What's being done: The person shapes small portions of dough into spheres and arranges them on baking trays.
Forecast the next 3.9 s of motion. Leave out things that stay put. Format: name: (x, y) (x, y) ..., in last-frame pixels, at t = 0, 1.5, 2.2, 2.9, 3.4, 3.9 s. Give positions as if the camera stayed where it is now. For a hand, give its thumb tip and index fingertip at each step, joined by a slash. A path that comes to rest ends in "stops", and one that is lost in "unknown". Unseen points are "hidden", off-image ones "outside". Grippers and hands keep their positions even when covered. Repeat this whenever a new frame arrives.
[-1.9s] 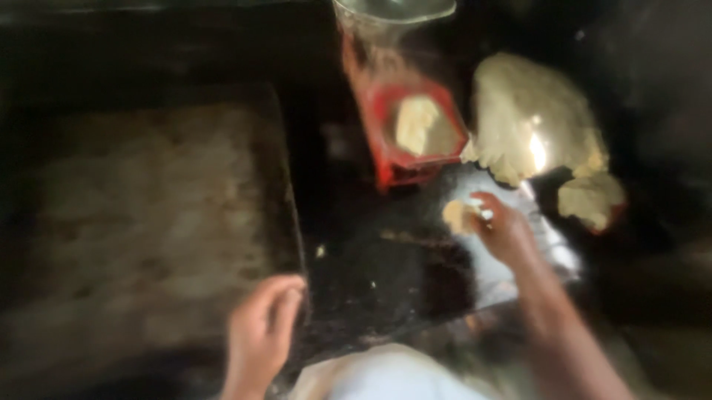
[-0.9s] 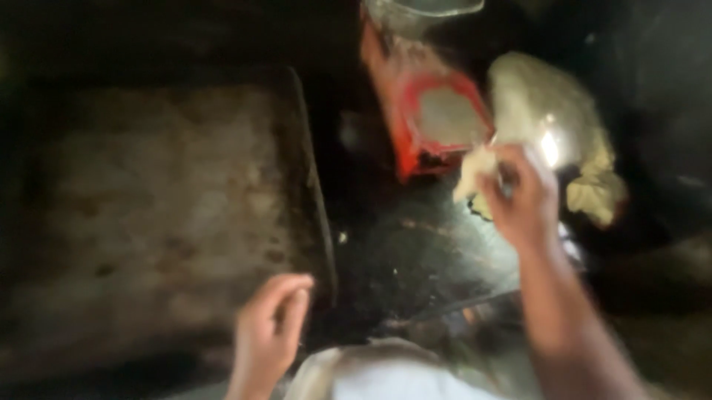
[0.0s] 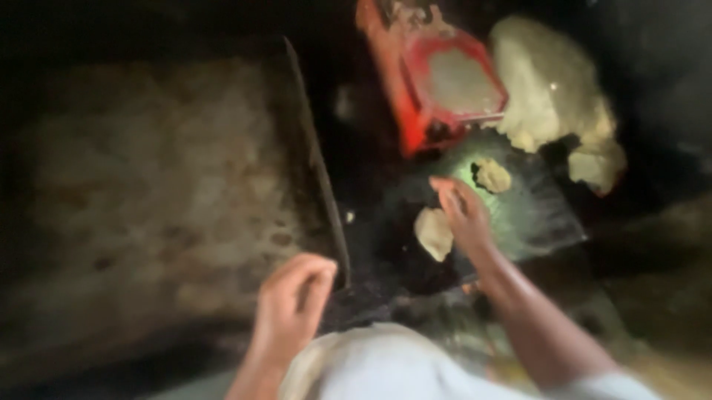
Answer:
small dough portion: (434, 233) (403, 250) (396, 104) (287, 162) (297, 172) (309, 183)
left hand: (327, 271)/(328, 269) (360, 249)/(361, 231) (321, 144)/outside (165, 147)/outside (160, 158)/outside (94, 169)/(150, 4)
right hand: (441, 197)/(432, 190) (406, 258)/(403, 230) (362, 147)/(369, 62) (336, 138)/(306, 113) (320, 156)/(290, 106) (273, 183)/(282, 122)

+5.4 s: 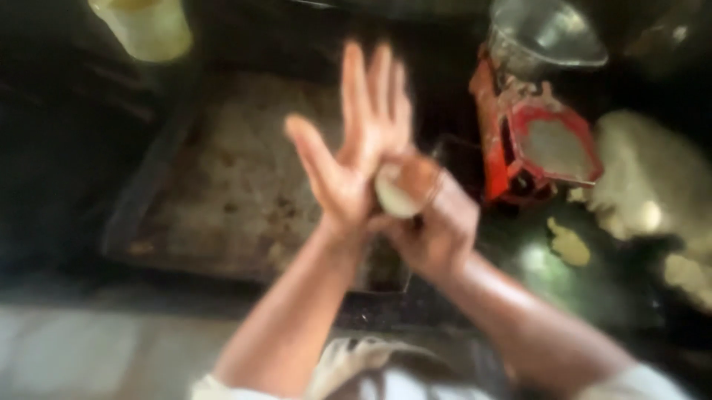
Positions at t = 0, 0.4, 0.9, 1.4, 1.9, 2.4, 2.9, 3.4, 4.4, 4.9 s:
small dough portion: (396, 191) (419, 167) (438, 225) (381, 259) (380, 257) (394, 256) stops
small dough portion: (568, 244) (568, 244) (568, 244) (568, 244) (568, 244) (568, 244) (568, 244) (550, 255) (553, 149) (553, 149)
left hand: (301, 142)/(367, 69) (299, 151)/(372, 78) (253, 170)/(287, 107) (368, 282)/(375, 257) (357, 258)/(363, 242) (346, 254)/(350, 238) (383, 264)/(382, 249) (475, 291)/(475, 269) (411, 274)/(414, 260) (422, 276)/(425, 264)
right hand: (377, 194)/(396, 160) (381, 183)/(407, 144) (434, 254)/(456, 206) (478, 284)/(474, 264) (515, 291)/(512, 286) (509, 293)/(507, 287) (543, 282)/(543, 277) (543, 258)/(545, 247) (530, 278)/(528, 271) (522, 277)/(519, 269)

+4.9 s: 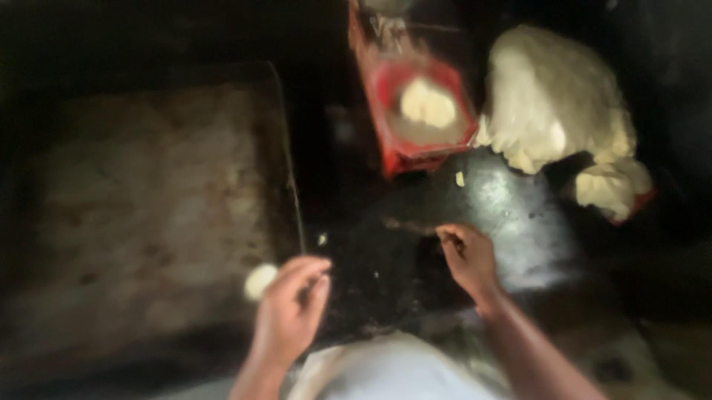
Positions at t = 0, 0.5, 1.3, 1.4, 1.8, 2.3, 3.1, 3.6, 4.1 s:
small dough portion: (428, 104) (428, 104) (434, 92) (435, 92) (515, 132) (451, 255) (424, 247) (364, 196) (277, 255)
left hand: (324, 279)/(325, 264) (312, 287)/(313, 272) (296, 299)/(296, 283) (298, 300)/(298, 284) (296, 305)/(297, 289) (310, 298)/(314, 285) (344, 278)/(347, 266) (287, 205)/(324, 86) (159, 144)/(213, 13)
right hand: (445, 236)/(441, 228) (460, 136)/(456, 128) (438, 94)/(428, 64) (440, 103)/(430, 73) (528, 130)/(521, 113) (472, 245)/(472, 249) (424, 262)/(421, 230) (370, 162)/(352, 120) (304, 182)/(303, 105)

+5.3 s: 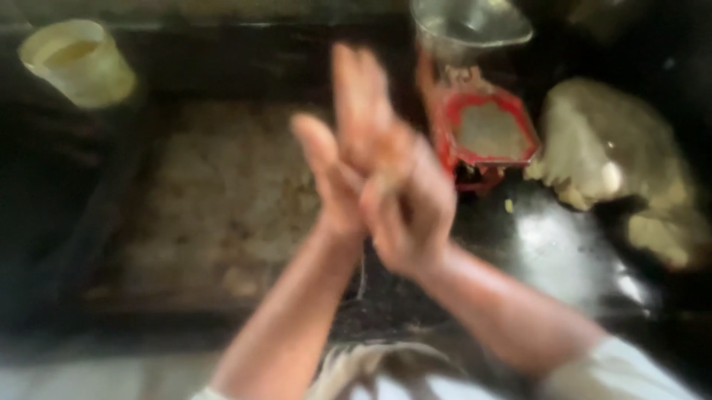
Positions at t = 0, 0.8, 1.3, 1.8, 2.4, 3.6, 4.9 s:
small dough portion: (385, 181) (358, 190) (342, 195) (363, 172) (347, 158) (340, 219) (352, 212)
pale dough piece: (665, 236) (665, 236) (665, 236) (665, 236) (665, 236) (665, 236) outside
left hand: (296, 135)/(340, 57) (296, 150)/(340, 78) (236, 154)/(291, 67) (277, 161)/(331, 94) (250, 155)/(317, 90) (345, 229)/(339, 193) (334, 259)/(331, 240)
right hand: (379, 146)/(381, 113) (358, 187)/(362, 151) (325, 209)/(339, 172) (343, 173)/(352, 141) (320, 172)/(334, 127) (484, 269)/(482, 260) (654, 241)/(651, 232)

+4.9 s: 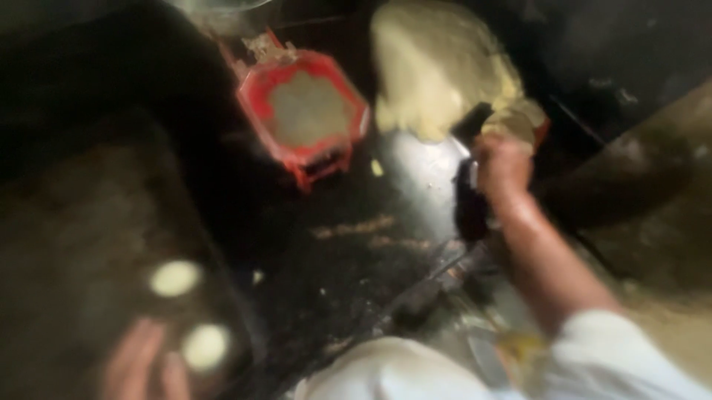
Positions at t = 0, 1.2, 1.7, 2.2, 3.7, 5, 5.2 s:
pale dough piece: (512, 124) (403, 221) (384, 291) (382, 154) (294, 105) (368, 120) (385, 235)
ragged dough piece: hidden hidden (391, 219) (373, 240) (296, 281) (237, 218) (237, 218)
left hand: (170, 351)/(154, 332) (311, 288)/(317, 270) (383, 206)/(403, 220) (325, 260)/(338, 255) (276, 340)/(283, 333) (271, 345)/(276, 337) (280, 341)/(286, 333)
right hand: (478, 153)/(473, 147) (392, 250)/(383, 245) (381, 290)/(369, 289) (431, 159)/(417, 150) (309, 265)/(304, 245) (378, 135)/(359, 95) (394, 242)/(385, 214)

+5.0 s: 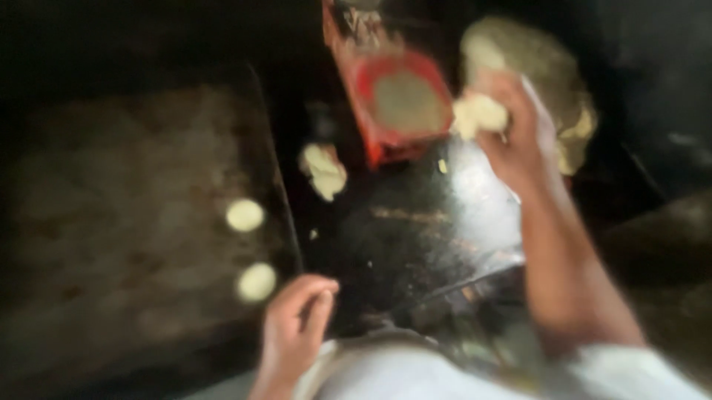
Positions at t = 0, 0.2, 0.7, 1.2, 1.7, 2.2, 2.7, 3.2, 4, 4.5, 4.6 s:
pale dough piece: (479, 116) (445, 232) (430, 245) (431, 245) (327, 241) (306, 205) (275, 188) (237, 252) (234, 177) (222, 189) (207, 192)
left hand: (328, 295)/(333, 289) (336, 295)/(342, 289) (343, 289)/(348, 284) (334, 285)/(338, 280) (310, 224)/(277, 100) (208, 191)/(251, 72) (112, 189)/(157, 36) (93, 220)/(143, 58) (87, 221)/(162, 77) (24, 225)/(98, 76) (65, 223)/(140, 87)
right hand: (478, 133)/(476, 90) (450, 241)/(449, 212) (406, 201)/(425, 167) (431, 251)/(430, 222) (352, 248)/(340, 177) (274, 283)/(234, 227) (283, 230)/(258, 177) (236, 256)/(224, 199) (208, 209)/(224, 135) (186, 195)/(200, 141) (183, 200)/(187, 144)

